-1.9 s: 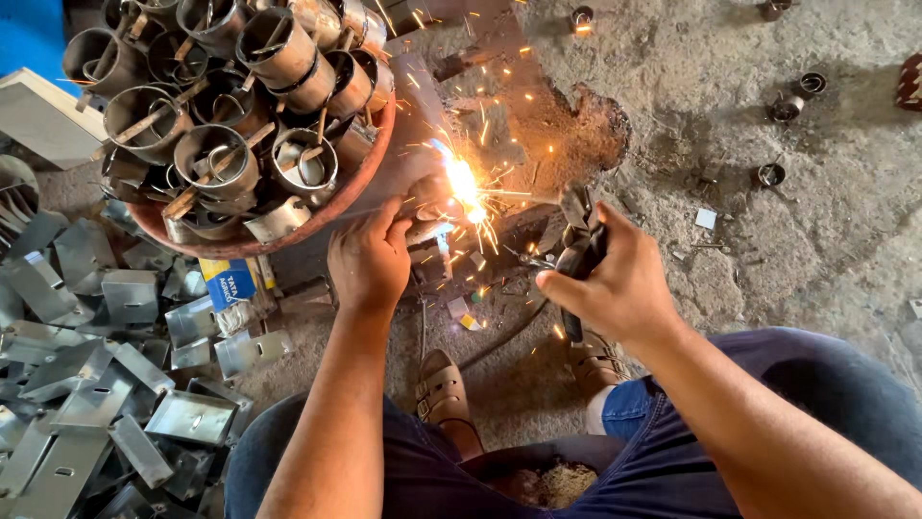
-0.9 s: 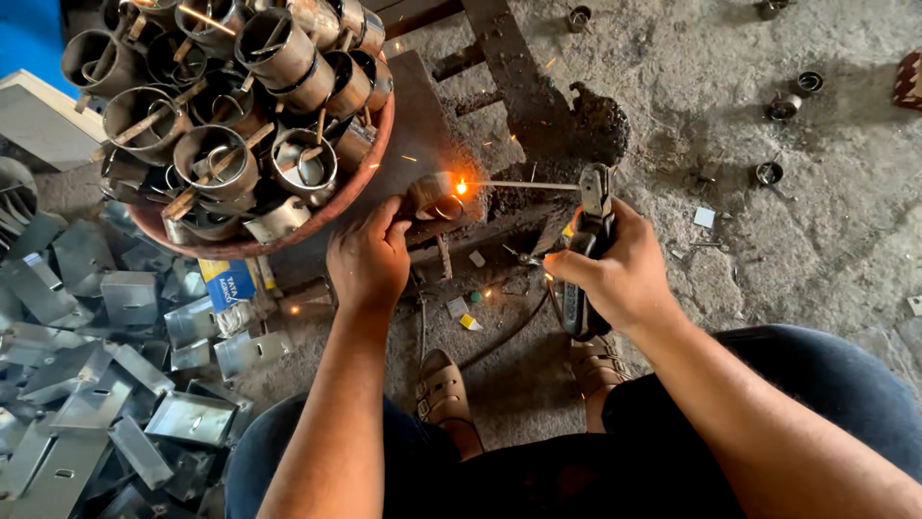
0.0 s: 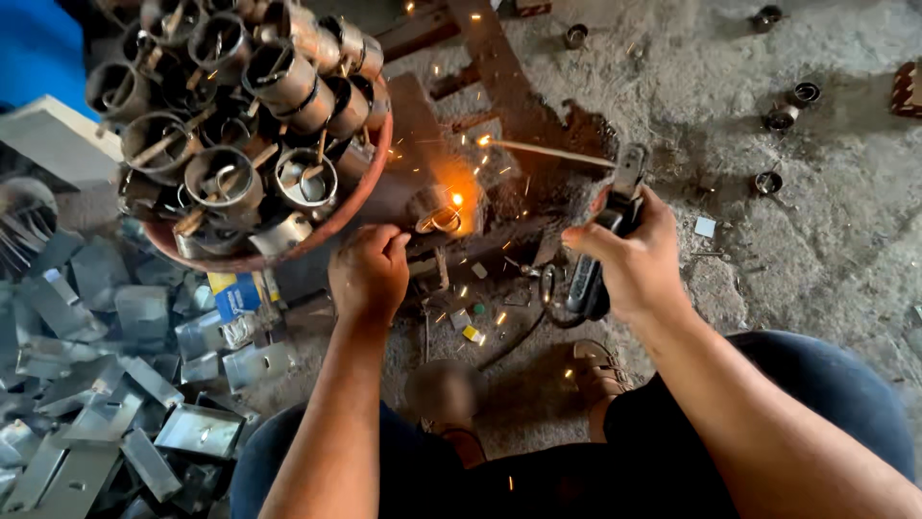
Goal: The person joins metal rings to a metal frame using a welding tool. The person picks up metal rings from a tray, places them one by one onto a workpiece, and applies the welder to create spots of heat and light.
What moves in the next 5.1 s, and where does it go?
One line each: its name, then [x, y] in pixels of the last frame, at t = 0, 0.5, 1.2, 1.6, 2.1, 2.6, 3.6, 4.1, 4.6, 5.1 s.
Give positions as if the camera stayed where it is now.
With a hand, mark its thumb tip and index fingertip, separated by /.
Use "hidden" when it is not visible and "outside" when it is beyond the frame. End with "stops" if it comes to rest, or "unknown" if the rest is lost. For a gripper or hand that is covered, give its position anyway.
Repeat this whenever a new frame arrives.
welding electrode holder with rod: [602, 242] [701, 210] [710, 215] [706, 216] [694, 220] [622, 233] [584, 251] stops
metal ring with pin: [436, 212] [515, 234] [604, 58] stops
metal ring with pin: [279, 76] [279, 76] [279, 76] [279, 76] [266, 115] [437, 203] [459, 197] stops
left hand: [404, 235]/[397, 237] [487, 185]/[486, 190] [325, 171]/[318, 163] [211, 111]/[212, 115] [289, 122]/[291, 152] [420, 216]/[406, 218] [418, 220]/[415, 202] [418, 210]/[400, 204] [417, 216]/[417, 203] [419, 223]/[415, 204]
right hand: [572, 233]/[597, 214] [666, 190]/[708, 168] [716, 181]/[737, 172] [708, 175]/[718, 177] [694, 183]/[703, 179] [595, 222]/[624, 197] [562, 285]/[584, 261] [554, 278]/[584, 223] [556, 282]/[590, 224] [562, 285]/[584, 255]

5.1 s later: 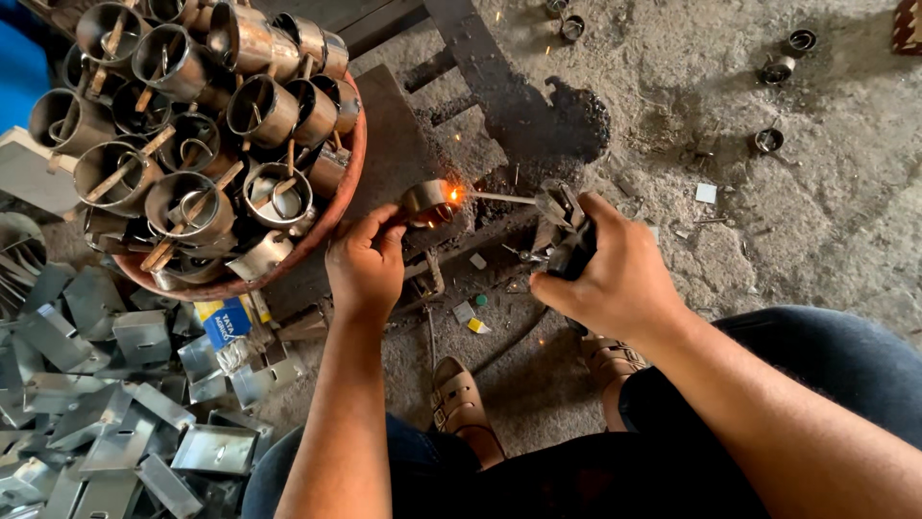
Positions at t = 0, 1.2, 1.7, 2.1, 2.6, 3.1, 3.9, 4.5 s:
welding electrode holder with rod: [568, 239] [584, 236] [575, 237] [579, 228] [643, 194] [678, 172] [644, 183] [577, 220]
metal ring with pin: [428, 203] [430, 202] [429, 204] [434, 209] [441, 216] [570, 44] stops
left hand: [401, 228]/[393, 210] [400, 227]/[394, 210] [399, 226]/[396, 208] [399, 227]/[399, 210] [411, 229]/[407, 228] [422, 60]/[413, 64] [209, 117]/[176, 131] [402, 233]/[390, 232]
right hand: [549, 279]/[570, 245] [553, 255]/[576, 226] [545, 261]/[559, 233] [549, 256]/[565, 220] [659, 148]/[652, 154] [685, 136]/[693, 129] [625, 167]/[645, 153] [550, 211]/[576, 174]

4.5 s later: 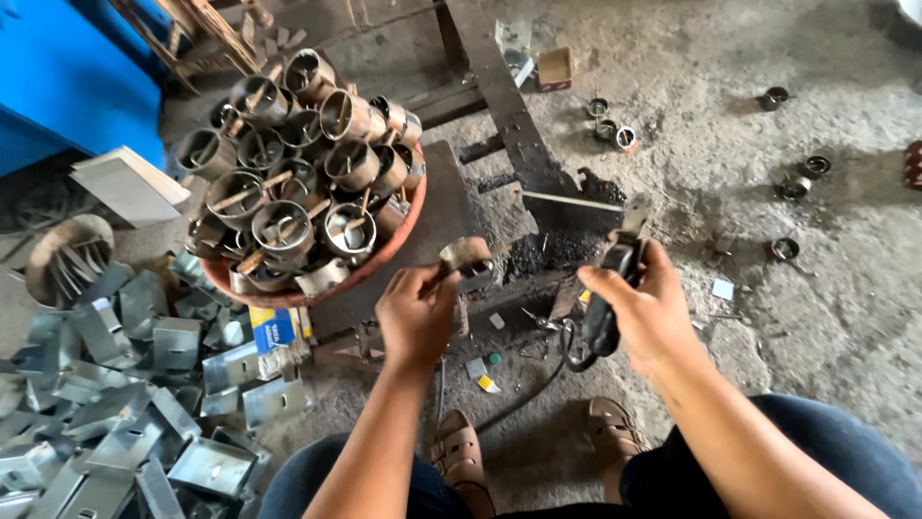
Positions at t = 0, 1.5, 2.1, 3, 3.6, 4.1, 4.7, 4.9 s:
welding electrode holder with rod: [614, 285] [611, 309] [588, 290] [587, 296] [593, 292] [581, 297] [617, 285] [629, 281]
left hand: [449, 274]/[438, 272] [442, 264]/[445, 251] [439, 261]/[442, 247] [437, 258]/[442, 243] [444, 268]/[443, 252] [444, 267]/[444, 253] [445, 266]/[445, 248] [449, 268]/[442, 257]
right hand: [590, 274]/[616, 245] [585, 285]/[590, 274] [553, 319]/[587, 272] [557, 323]/[579, 287] [567, 311]/[594, 286] [553, 322]/[576, 294] [565, 310]/[586, 275] [598, 277]/[617, 257]

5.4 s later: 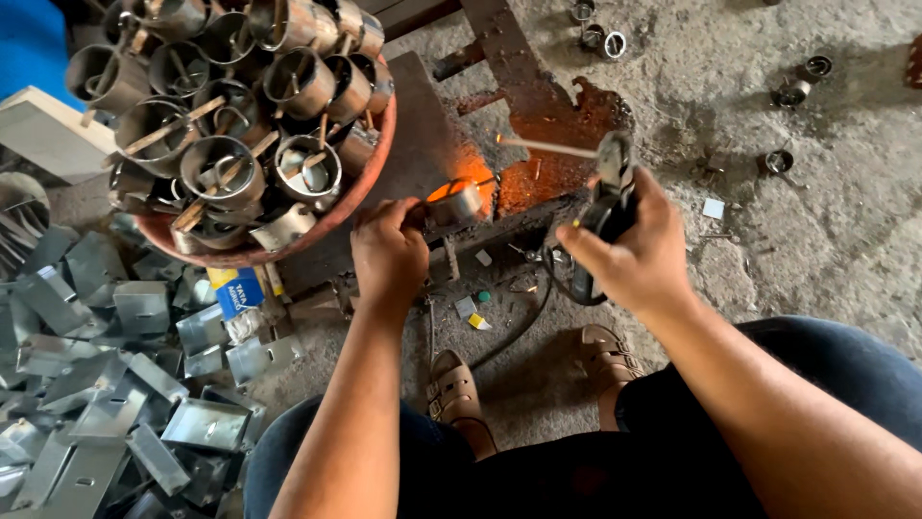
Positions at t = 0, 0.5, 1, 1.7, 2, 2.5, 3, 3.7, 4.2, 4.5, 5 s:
welding electrode holder with rod: [602, 216] [568, 232] [569, 230] [705, 166] [697, 182] [721, 181] [706, 187] [696, 196] [582, 256] [567, 267] [604, 220]
metal ring with pin: [454, 203] [453, 204] [454, 202] [492, 231] [566, 172] [624, 98] stops
metal ring with pin: [298, 84] [298, 84] [298, 84] [298, 84] [298, 84] [298, 84] [298, 84] [295, 133] [475, 296] [463, 288] [428, 205]
left hand: [408, 219]/[418, 201] [409, 217]/[419, 211] [415, 213]/[416, 209] [440, 227]/[443, 219] [513, 141]/[510, 134] [310, 107]/[310, 106] [292, 99]/[259, 101] [308, 128]/[283, 136] [450, 279]/[447, 281] [455, 279]/[458, 266] [427, 218]/[423, 204]
right hand: [571, 229]/[600, 198] [541, 259]/[566, 230] [541, 258]/[567, 228] [701, 126]/[713, 119] [701, 132]/[713, 128] [743, 124]/[744, 139] [718, 136]/[734, 144] [701, 147]/[724, 151] [599, 249]/[570, 210] [578, 268]/[549, 230] [597, 169]/[595, 174]

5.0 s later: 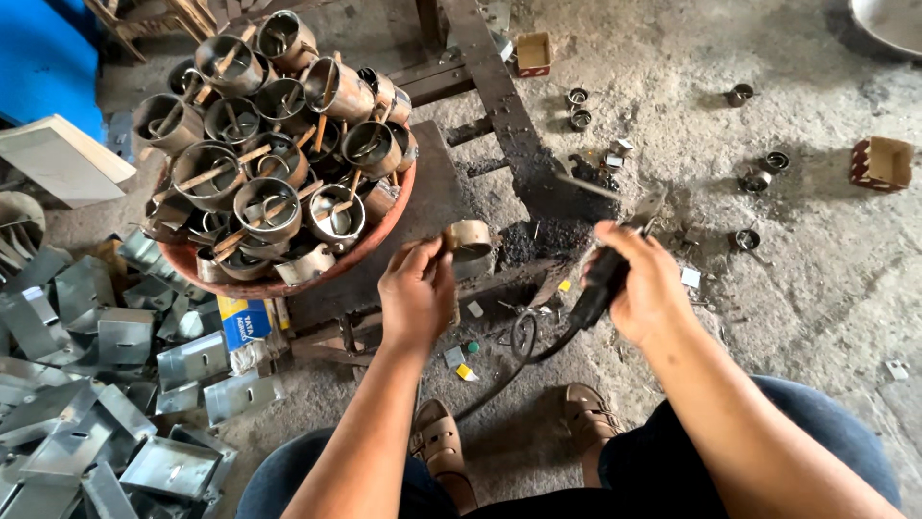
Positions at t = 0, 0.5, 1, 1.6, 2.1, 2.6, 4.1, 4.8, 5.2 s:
welding electrode holder with rod: [608, 271] [591, 269] [590, 273] [580, 283] [582, 284] [585, 281] [592, 272] [580, 280] [609, 264]
metal ring with pin: [467, 242] [481, 239] [489, 238] [488, 238] [488, 238] [489, 237] [478, 235] [482, 241] [486, 231]
right hand: [603, 225]/[601, 230] [564, 274]/[590, 267] [556, 308]/[593, 267] [551, 316]/[587, 260] [551, 318]/[581, 261] [553, 315]/[590, 286] [557, 300]/[583, 276] [545, 310]/[573, 276] [568, 290]/[601, 265]

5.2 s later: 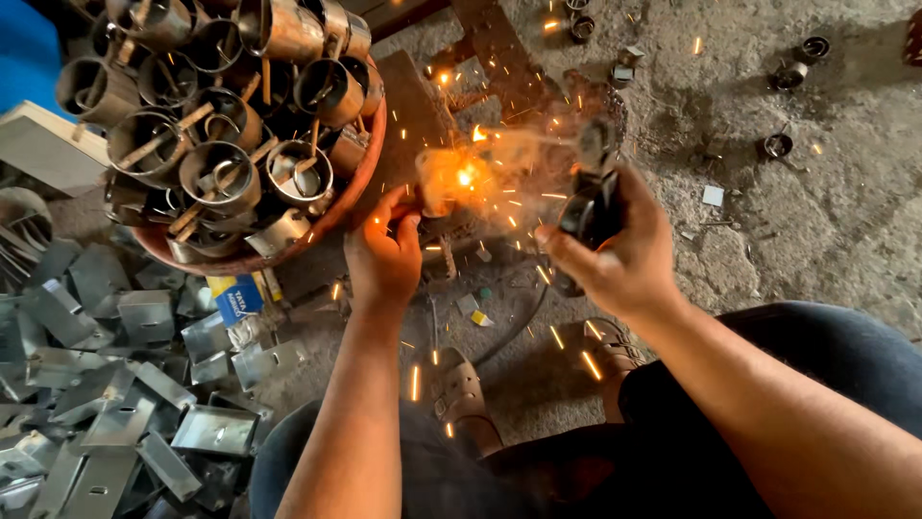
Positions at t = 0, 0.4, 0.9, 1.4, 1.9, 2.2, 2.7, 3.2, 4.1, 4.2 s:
welding electrode holder with rod: [588, 202] [692, 176] [724, 169] [686, 190] [599, 192] [591, 206] [566, 227] [556, 232] [565, 224] [567, 221]
metal ring with pin: [444, 182] [457, 230] [690, 67] stops
metal ring with pin: [148, 147] [148, 147] [148, 147] [168, 206] [323, 243] [437, 206] stops
left hand: [412, 215]/[405, 192] [453, 205]/[455, 186] [359, 125]/[354, 130] [175, 201]/[175, 217] [330, 244]/[310, 244] [431, 224]/[417, 219] [410, 221]/[408, 210] [408, 222]/[409, 204] stops
right hand: [545, 236]/[579, 204] [670, 149]/[702, 114] [724, 135]/[745, 109] [684, 150]/[703, 135] [561, 201]/[604, 162] [549, 225]/[593, 173] [532, 257]/[574, 196] [520, 267]/[556, 200] [528, 254]/[563, 196] [528, 251]/[567, 192]

